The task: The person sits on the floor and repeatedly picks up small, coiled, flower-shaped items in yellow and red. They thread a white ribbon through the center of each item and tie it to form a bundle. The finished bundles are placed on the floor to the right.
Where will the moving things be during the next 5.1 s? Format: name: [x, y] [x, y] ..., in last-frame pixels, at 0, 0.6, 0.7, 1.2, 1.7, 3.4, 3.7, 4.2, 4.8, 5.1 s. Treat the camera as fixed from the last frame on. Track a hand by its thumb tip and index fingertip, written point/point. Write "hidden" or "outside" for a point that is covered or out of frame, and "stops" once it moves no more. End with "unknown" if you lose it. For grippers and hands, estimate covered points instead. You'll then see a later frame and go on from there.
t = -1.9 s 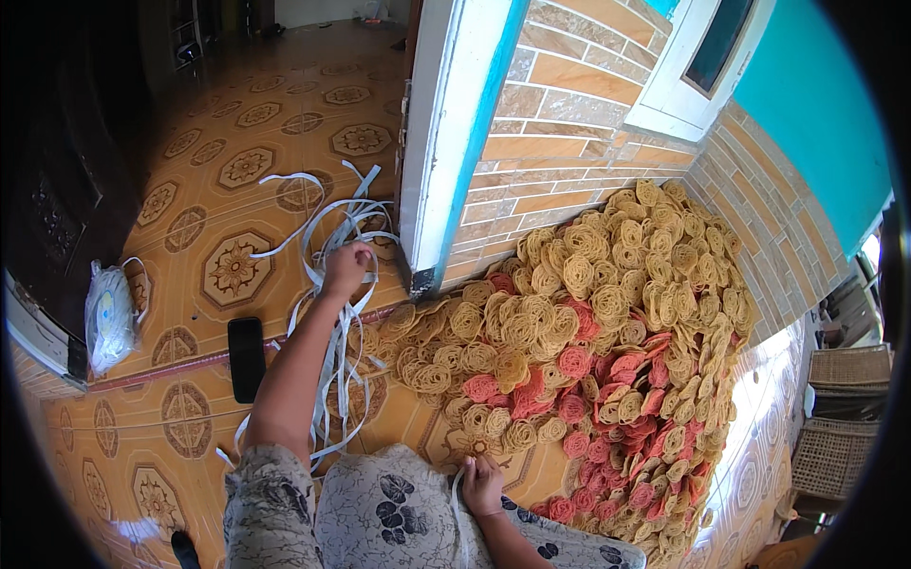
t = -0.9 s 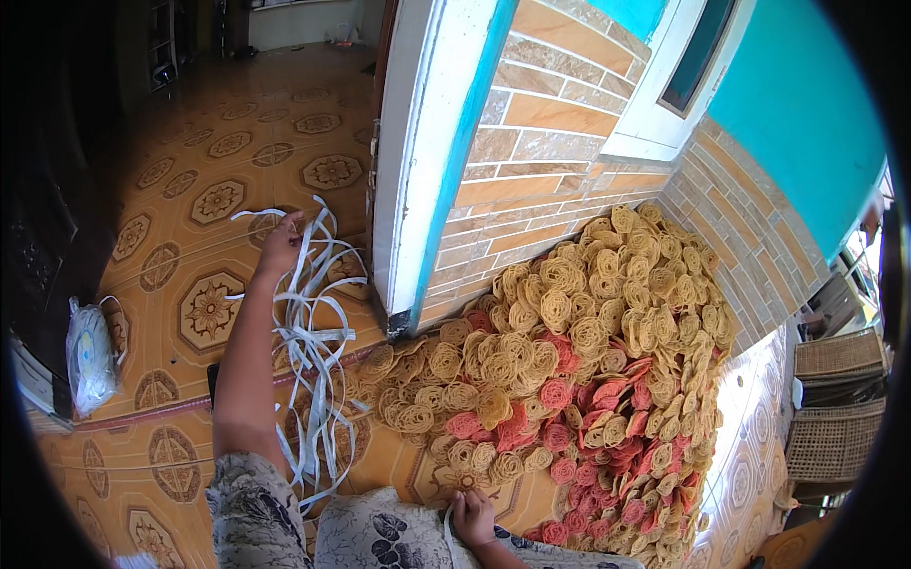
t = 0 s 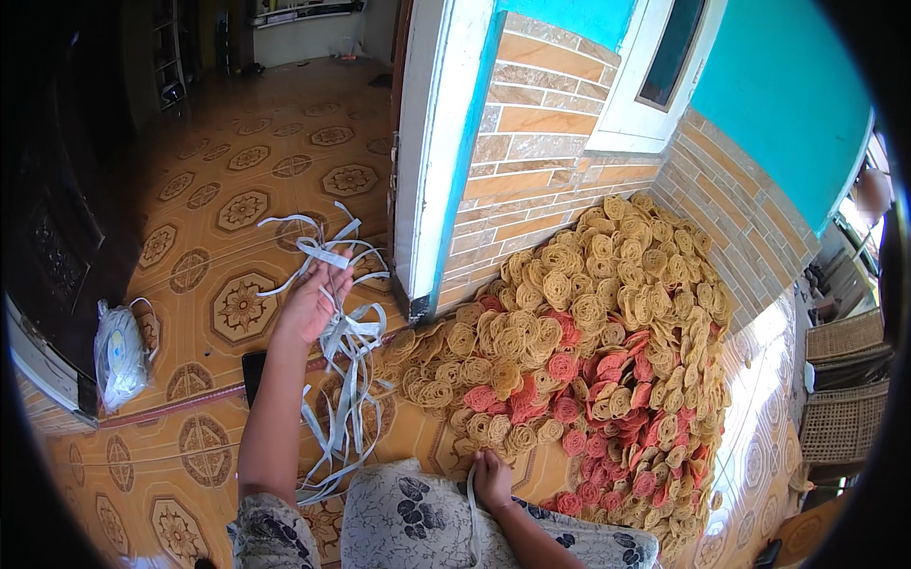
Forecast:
long white ribbon: [471, 505] [469, 559] [472, 557] [473, 563] [481, 567] [482, 567] [474, 553] [499, 563] outside outside
short white ribbon piece: [326, 256] [422, 429] [431, 426] [428, 435] [387, 408] [420, 437] [437, 434] [305, 272] hidden hidden
thin metal needle: hidden [451, 371] [466, 372] [468, 386] [466, 413] [500, 427] hidden hidden hidden [546, 475]
left hand: [323, 266]/[336, 257] [417, 384]/[425, 373] [422, 409]/[421, 411] [422, 418]/[426, 420] [339, 343]/[345, 345] [397, 404]/[397, 417] [424, 420]/[419, 429] [290, 267]/[285, 254] [538, 502]/[553, 483] [527, 463]/[536, 475]
right hand: [479, 451]/[479, 460] [428, 409]/[424, 419] [441, 409]/[438, 421] [439, 422]/[440, 438] [431, 444]/[437, 459] [463, 443]/[468, 460] [481, 433]/[489, 437] [543, 454]/[543, 467] [538, 491]/[529, 499] [572, 490]/[550, 488]

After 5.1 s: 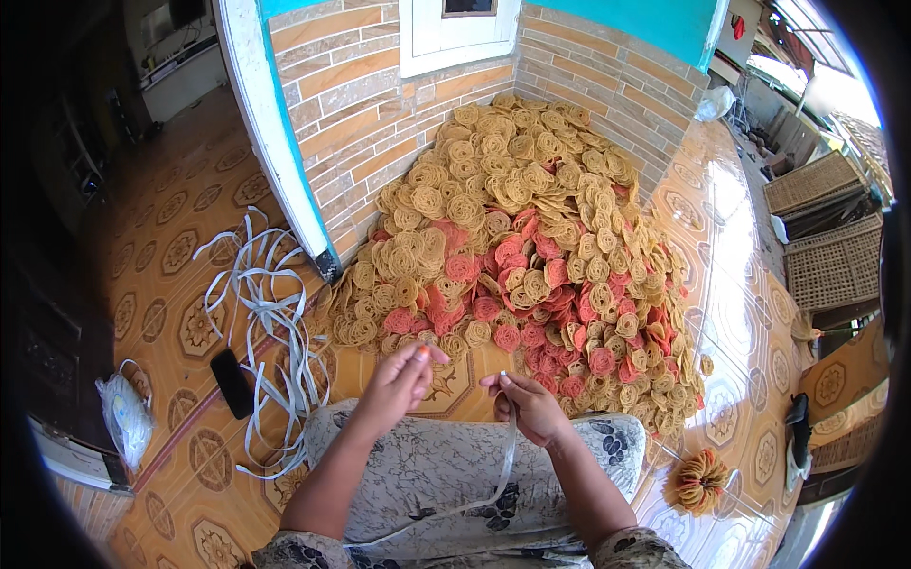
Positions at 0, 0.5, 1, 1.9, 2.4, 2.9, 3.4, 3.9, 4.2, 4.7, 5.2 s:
long white ribbon: [498, 491] [488, 463] [501, 467] [502, 469] [505, 469] [513, 469] [450, 429] [470, 432] [462, 428] [466, 457] [456, 455]
thin metal needle: [458, 367] [495, 370] [494, 379] [494, 380] [493, 383] [497, 386] [494, 380] [494, 373] hidden hidden hidden
left hand: [421, 355]/[439, 367] [489, 371]/[498, 372] [492, 382]/[495, 384] [495, 383]/[497, 385] [495, 386]/[497, 389] [500, 391]/[501, 390] [497, 385]/[495, 379] [494, 381]/[491, 382] [463, 365]/[479, 373] [497, 389]/[497, 403] [493, 383]/[495, 403]
right hand: [500, 379]/[479, 383] [505, 367]/[504, 366] [504, 374]/[506, 378] [503, 375]/[506, 380] [498, 379]/[500, 382] [500, 374]/[504, 378] [508, 371]/[503, 376] [513, 361]/[513, 358] [506, 370]/[506, 376] [513, 368]/[508, 366] [528, 360]/[524, 353]

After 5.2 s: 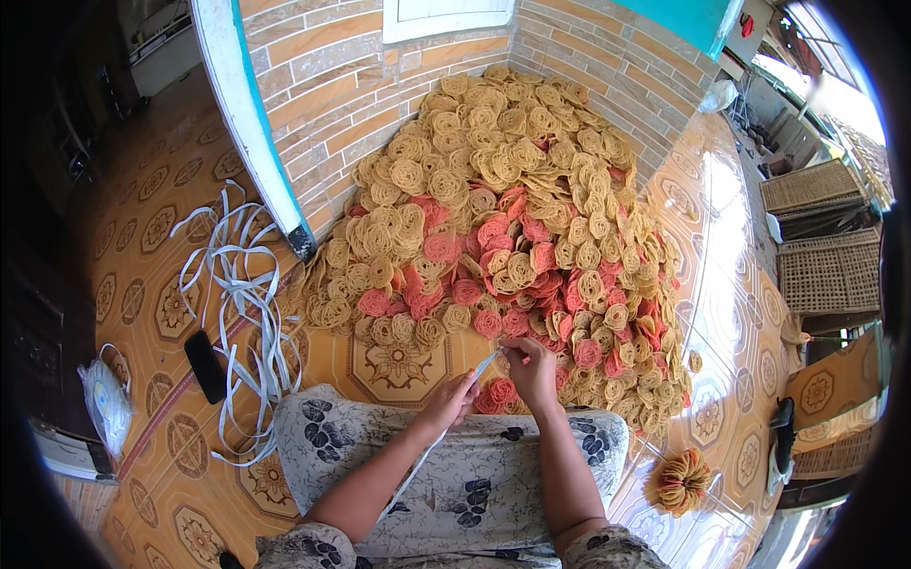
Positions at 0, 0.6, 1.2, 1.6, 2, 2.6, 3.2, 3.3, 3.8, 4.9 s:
long white ribbon: [430, 448] [424, 460] [414, 478] [420, 476] [431, 456] stops
yellow coiled flower piece: hidden hidden hidden hidden hidden hidden [483, 316] [481, 316] [463, 346] [461, 349]
left hand: [470, 373]/[473, 394] [467, 368]/[465, 393] [468, 367]/[471, 373] [466, 367]/[471, 369] [466, 363]/[468, 357] [433, 358]/[443, 371] [462, 355]/[467, 370] [465, 358]/[469, 372] [454, 350]/[459, 365] [454, 353]/[458, 366]
right hand: [509, 350]/[506, 342] [502, 350]/[501, 345] [470, 373]/[468, 367] [481, 347]/[473, 350] [472, 359]/[471, 364] [447, 332]/[450, 331] [480, 330]/[481, 327] [482, 331]/[486, 323] [480, 340]/[472, 325] [475, 333]/[476, 327]

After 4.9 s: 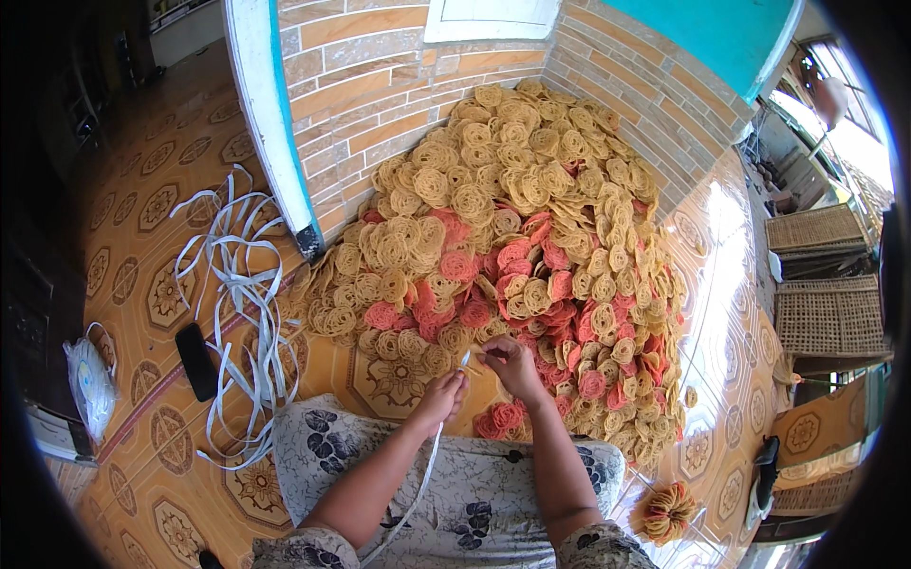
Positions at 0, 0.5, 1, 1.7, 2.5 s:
yellow coiled flower piece: [474, 351] [465, 364] [457, 355] stops
right hand: [483, 356]/[485, 349] [493, 345]/[503, 332] [480, 355]/[476, 335] [486, 345]/[487, 340] [469, 346]/[483, 338]

